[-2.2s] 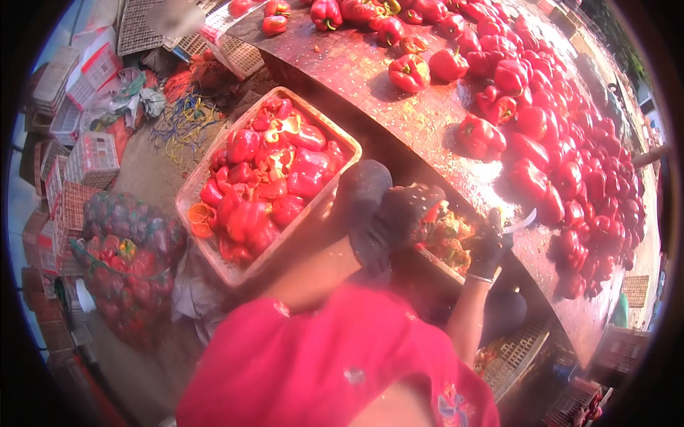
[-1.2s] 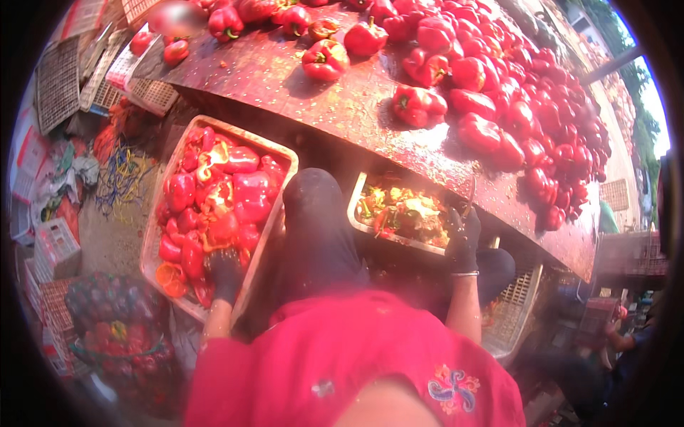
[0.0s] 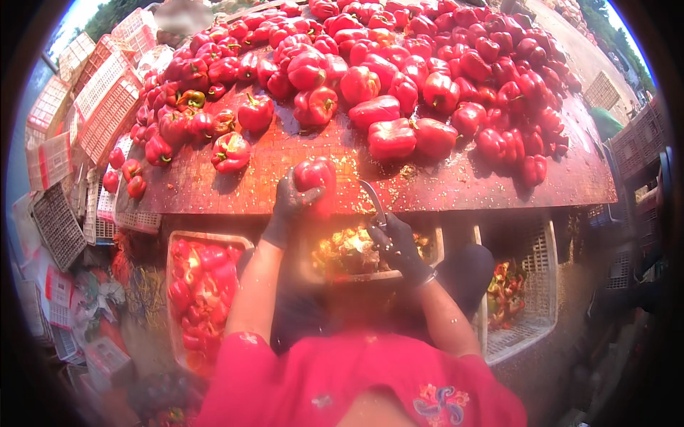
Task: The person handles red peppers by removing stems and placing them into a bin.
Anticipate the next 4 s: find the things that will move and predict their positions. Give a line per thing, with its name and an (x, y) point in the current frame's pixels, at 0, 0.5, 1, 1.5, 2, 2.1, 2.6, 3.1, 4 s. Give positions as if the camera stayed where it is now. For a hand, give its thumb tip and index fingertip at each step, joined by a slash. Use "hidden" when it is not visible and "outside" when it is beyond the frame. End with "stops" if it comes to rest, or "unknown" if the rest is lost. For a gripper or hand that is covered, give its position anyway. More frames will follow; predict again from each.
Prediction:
curved knife: (374, 201) (374, 232) (361, 207) (344, 209) (359, 188) (360, 185) (343, 199) (327, 196) (295, 189)
large red bell pepper: (315, 184) (309, 204) (339, 239) (340, 248) (329, 216) (334, 217) (324, 227) (333, 217) (173, 339)
left hand: (324, 190)/(312, 166) (299, 207)/(299, 188) (339, 242)/(324, 212) (328, 266)/(333, 229) (319, 225)/(310, 216) (328, 229)/(317, 220) (308, 235)/(308, 228) (321, 229)/(311, 218) (180, 354)/(167, 352)
right hand: (373, 227)/(376, 226) (375, 262)/(371, 256) (350, 244)/(345, 231) (357, 256)/(349, 245) (336, 224)/(341, 205) (342, 220)/(344, 201) (333, 234)/(329, 221) (338, 180)/(350, 177) (292, 230)/(294, 212)

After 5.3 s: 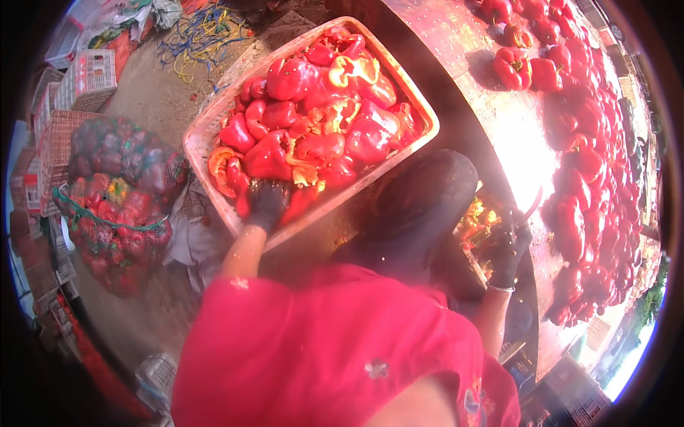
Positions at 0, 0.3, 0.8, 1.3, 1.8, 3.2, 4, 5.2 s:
curved knife: (532, 208) (528, 220) (531, 201) (530, 207) (530, 215) (526, 222) (524, 229) (525, 234)
large red bell pepper: (248, 201) (244, 195) (254, 192) (260, 211) (266, 213) (277, 203) stops
left hand: (286, 192)/(281, 188) (287, 195)/(285, 191) (232, 169)/(240, 169) (256, 189)/(254, 193) (260, 204)/(251, 200) (252, 186)/(241, 185) (276, 203)/(271, 195) (275, 177)/(273, 170)
right hand: (507, 215)/(505, 209) (503, 223)/(502, 218) (507, 210)/(507, 202) (505, 212)/(506, 203) (506, 221)/(507, 212) (502, 226)/(500, 221) (498, 227)/(498, 222) (500, 241)/(499, 236)

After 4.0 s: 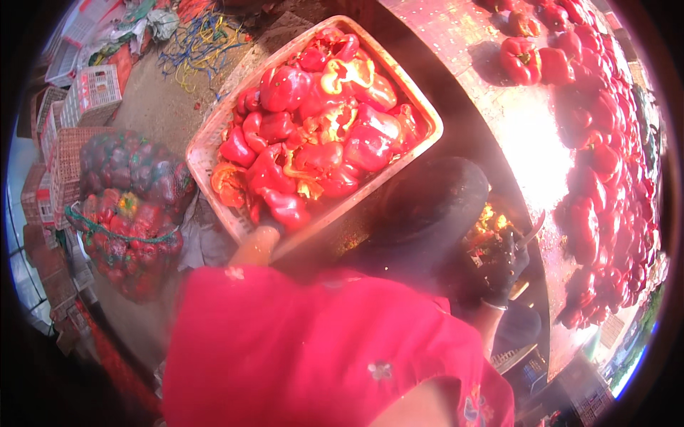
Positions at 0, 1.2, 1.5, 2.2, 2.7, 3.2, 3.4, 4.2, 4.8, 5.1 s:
curved knife: (533, 230) (534, 235) (531, 232) (547, 230) (572, 201) (566, 204) (573, 202) (551, 243) (545, 256) (552, 248)
red pepper with yellow patch: (520, 60) (520, 60) (520, 60) (520, 60) (520, 60) (519, 71) (546, 159) (543, 219) (538, 217) (526, 259)
left hand: (282, 208)/(277, 201) (275, 187)/(272, 181) (223, 159)/(221, 164) (230, 166)/(227, 160) (414, 67)/(407, 46) (522, 74)/(510, 49) (548, 162)/(549, 127) (541, 229)/(552, 191) (544, 220)/(545, 198) (532, 238)/(529, 227)
right hand: (507, 228)/(507, 222) (508, 243)/(507, 238) (504, 240)/(501, 234) (525, 227)/(526, 223) (556, 202)/(564, 200) (542, 209)/(548, 204) (552, 210)/(556, 198) (531, 264)/(524, 260) (523, 270)/(523, 260) (532, 271)/(545, 253)

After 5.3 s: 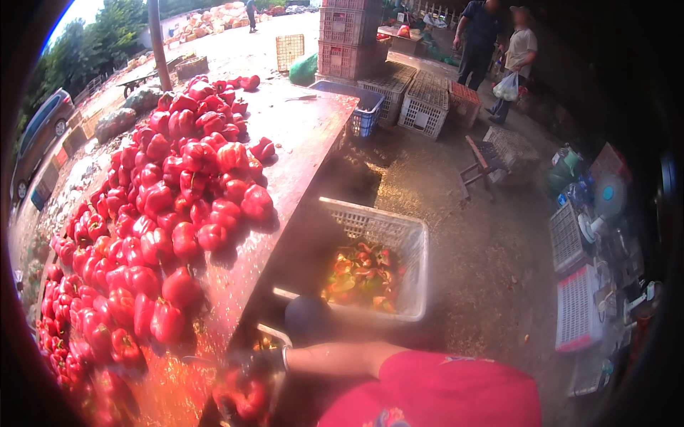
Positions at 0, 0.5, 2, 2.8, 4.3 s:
curved knife: (203, 360) (197, 346) hidden (204, 368) (198, 377)
red pepper with yellow patch: (244, 393) (218, 393) (182, 392) outside hidden
small round red pepper: (114, 379) (114, 379) (114, 379) (114, 379) (188, 395)
left hand: (221, 399)/(230, 377) (185, 399)/(194, 374) (169, 396)/(165, 388) unknown
right hand: (243, 383)/(228, 376) (218, 365)/(215, 353) (159, 340)/(161, 337) (229, 389)/(220, 377) (222, 389)/(224, 386)

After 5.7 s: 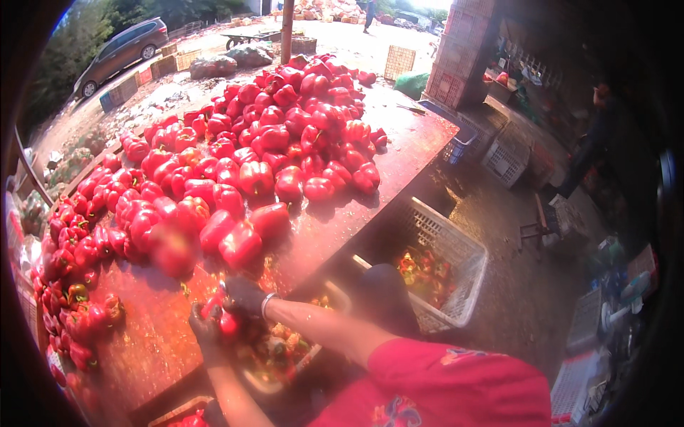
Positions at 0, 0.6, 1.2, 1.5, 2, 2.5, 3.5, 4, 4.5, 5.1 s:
curved knife: hidden (215, 269) (184, 305) (182, 305) (178, 290) (184, 294) (284, 266) (281, 268) (260, 283) (251, 272)
small round red pepper: (219, 317) (213, 328) (201, 324) (200, 322) (199, 321) (195, 326) outside outside hidden hidden
left hand: (215, 306)/(209, 304) (218, 330)/(197, 322) (207, 324)/(192, 311) (215, 322)/(193, 310) (206, 321)/(199, 310) (214, 329)/(192, 311) outside outside outside (176, 246)/(156, 257)
right hand: (227, 302)/(230, 295) (221, 303)/(229, 299) (212, 317)/(197, 310) (208, 319)/(206, 308) (193, 314)/(202, 307) (197, 311)/(195, 302) (293, 294)/(293, 285) (293, 298)/(294, 287) (282, 308)/(286, 297) (267, 300)/(272, 292)

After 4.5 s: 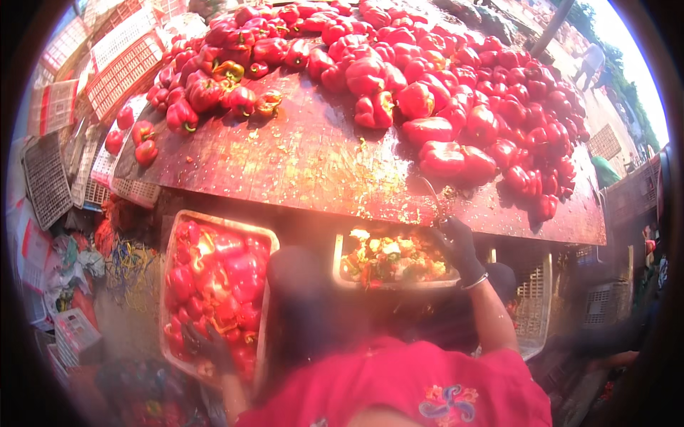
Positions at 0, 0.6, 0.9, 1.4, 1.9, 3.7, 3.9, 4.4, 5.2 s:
curved knife: (433, 200) (436, 185) (432, 182) (411, 174) (404, 196) (399, 164) (397, 162) (360, 174) (361, 145)
lobed red bell pepper: (374, 110) (377, 113) (395, 171) (383, 200) (377, 194) (382, 192) (363, 194) (361, 202) (361, 201)
left hand: (207, 323)/(189, 319) (374, 110)/(347, 103) (393, 178)/(391, 158) (382, 217)/(361, 175) (375, 187)/(357, 178) (372, 202)/(357, 174) (361, 208)/(360, 183) (370, 203)/(362, 180) (367, 206)/(364, 187)
right hand: (430, 233)/(440, 229) (431, 217)/(438, 215) (420, 214)/(428, 202) (395, 192)/(393, 194) (399, 216)/(396, 226) (390, 192)/(402, 189) (386, 199)/(387, 191) (374, 206)/(370, 183) (367, 167)/(376, 165)

